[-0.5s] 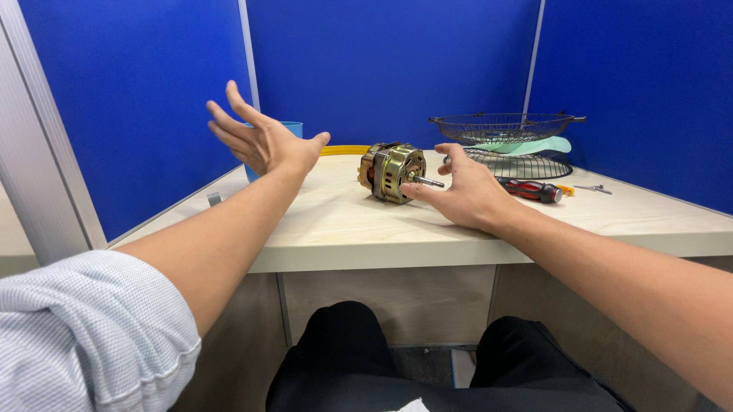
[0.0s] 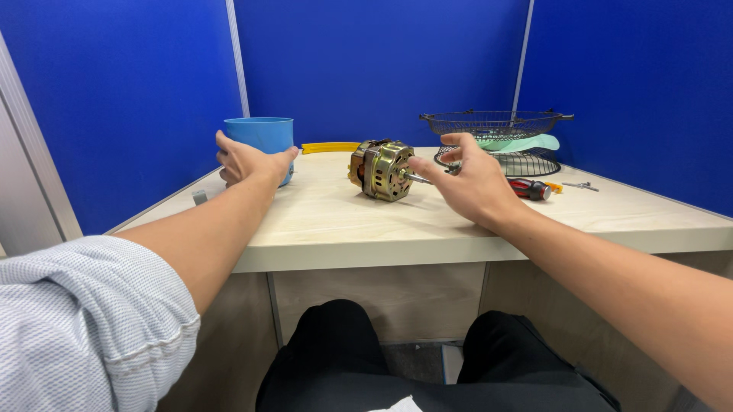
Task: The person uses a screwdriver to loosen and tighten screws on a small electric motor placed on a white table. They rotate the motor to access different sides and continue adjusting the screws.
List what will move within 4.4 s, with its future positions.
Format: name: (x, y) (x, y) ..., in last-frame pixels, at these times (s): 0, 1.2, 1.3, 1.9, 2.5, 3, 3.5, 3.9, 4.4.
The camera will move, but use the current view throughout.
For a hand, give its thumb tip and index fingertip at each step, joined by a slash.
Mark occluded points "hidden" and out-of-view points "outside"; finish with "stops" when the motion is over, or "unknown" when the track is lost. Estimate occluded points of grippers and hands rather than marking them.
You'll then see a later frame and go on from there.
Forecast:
blue plastic cup: (261, 147) (317, 145) (315, 145) (302, 145) (271, 143) (280, 142) (263, 144) (260, 144) (257, 151)
left hand: (296, 154)/(217, 136) (341, 187)/(286, 127) (340, 188)/(287, 125) (324, 189)/(280, 119) (303, 170)/(235, 131) (298, 142)/(249, 132) (298, 172)/(231, 125) (299, 163)/(224, 145) (297, 172)/(215, 155)
right hand: (413, 163)/(449, 141) (381, 190)/(418, 151) (377, 189)/(414, 152) (375, 190)/(412, 155) (385, 186)/(416, 151) (404, 184)/(415, 150) (394, 171)/(421, 141) (404, 179)/(411, 142) (408, 183)/(431, 144)

